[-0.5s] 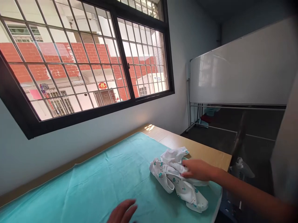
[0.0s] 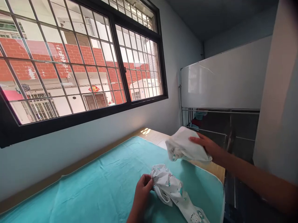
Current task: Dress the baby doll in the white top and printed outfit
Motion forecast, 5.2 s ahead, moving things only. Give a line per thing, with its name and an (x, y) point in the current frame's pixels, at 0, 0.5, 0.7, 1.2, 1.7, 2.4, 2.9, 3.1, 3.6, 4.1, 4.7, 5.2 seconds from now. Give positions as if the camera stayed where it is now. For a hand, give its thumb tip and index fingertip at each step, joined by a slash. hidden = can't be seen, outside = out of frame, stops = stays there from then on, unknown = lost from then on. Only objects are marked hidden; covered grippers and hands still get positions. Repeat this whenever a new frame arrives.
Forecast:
white baby top: (186, 146) (121, 175) (95, 186) (76, 174) outside (82, 184) (84, 172) (85, 171) (93, 204) (84, 183) (84, 202) (89, 213)
printed baby pants: (175, 192) (168, 169) stops
left hand: (155, 179)/(153, 183) (97, 163)/(115, 158) (62, 170)/(77, 157) (33, 176)/(13, 172) (65, 189)/(88, 177) (6, 197)/(18, 184) (31, 189)/(33, 182) (30, 189)/(26, 192) (57, 186)/(55, 187) (16, 191)/(19, 190) outside (52, 200)/(46, 192)
right hand: (190, 138)/(185, 137) (124, 145)/(118, 155) (92, 166)/(98, 164) (104, 143)/(107, 143) (84, 189)/(77, 171) (96, 164)/(106, 155) (120, 139)/(122, 140) (122, 138)/(124, 139) (128, 130)/(132, 129) (122, 129)/(124, 129) (114, 140)/(115, 144) (111, 164)/(110, 164)

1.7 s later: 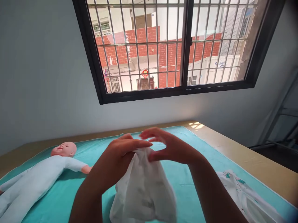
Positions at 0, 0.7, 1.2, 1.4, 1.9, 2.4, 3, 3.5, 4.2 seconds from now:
white baby top: (144, 189) (146, 152) (145, 141) (147, 141) (152, 173) (145, 150) (141, 164) (137, 170) (132, 169)
left hand: (134, 148)/(150, 147) (106, 134)/(111, 129) (115, 135)/(116, 132) (115, 135)/(113, 137) (129, 142)/(126, 142) (110, 133)/(110, 133) (99, 141)/(99, 145) (119, 147)/(116, 140) (101, 194)/(113, 180)
right hand: (148, 157)/(142, 138) (162, 140)/(169, 136) (182, 125)/(187, 126) (185, 124)/(189, 126) (195, 117)/(200, 117) (185, 114)/(186, 114) (169, 123)/(169, 127) (158, 143)/(156, 143) (152, 170)/(150, 168)

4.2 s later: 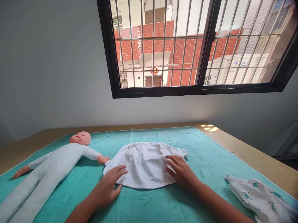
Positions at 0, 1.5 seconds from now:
white baby top: (146, 165) (149, 172)
left hand: (117, 185)/(128, 173) (143, 155)/(140, 149)
right hand: (167, 168)/(164, 165) (153, 154)/(155, 148)

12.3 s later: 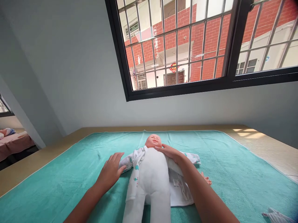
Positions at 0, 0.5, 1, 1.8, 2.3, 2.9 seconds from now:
white baby top: (175, 183) (175, 182) (177, 185) (180, 186) stops
left hand: (126, 166)/(126, 156) (127, 159)/(130, 155) (132, 160)/(136, 154) (143, 164)/(142, 164) (139, 159)/(135, 166) (139, 156)/(141, 161)

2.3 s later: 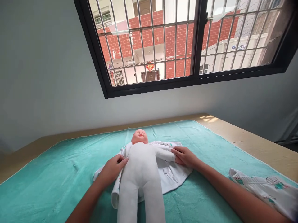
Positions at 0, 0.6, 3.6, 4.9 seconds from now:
white baby top: (167, 172) (169, 171) (155, 161) (148, 166)
left hand: (129, 157)/(125, 166) (131, 153)/(133, 159) (148, 143)/(149, 144) (147, 162)/(151, 158)
right hand: (172, 150)/(175, 157) (171, 150)/(173, 156) (148, 187)/(138, 185) (249, 206)/(231, 186)

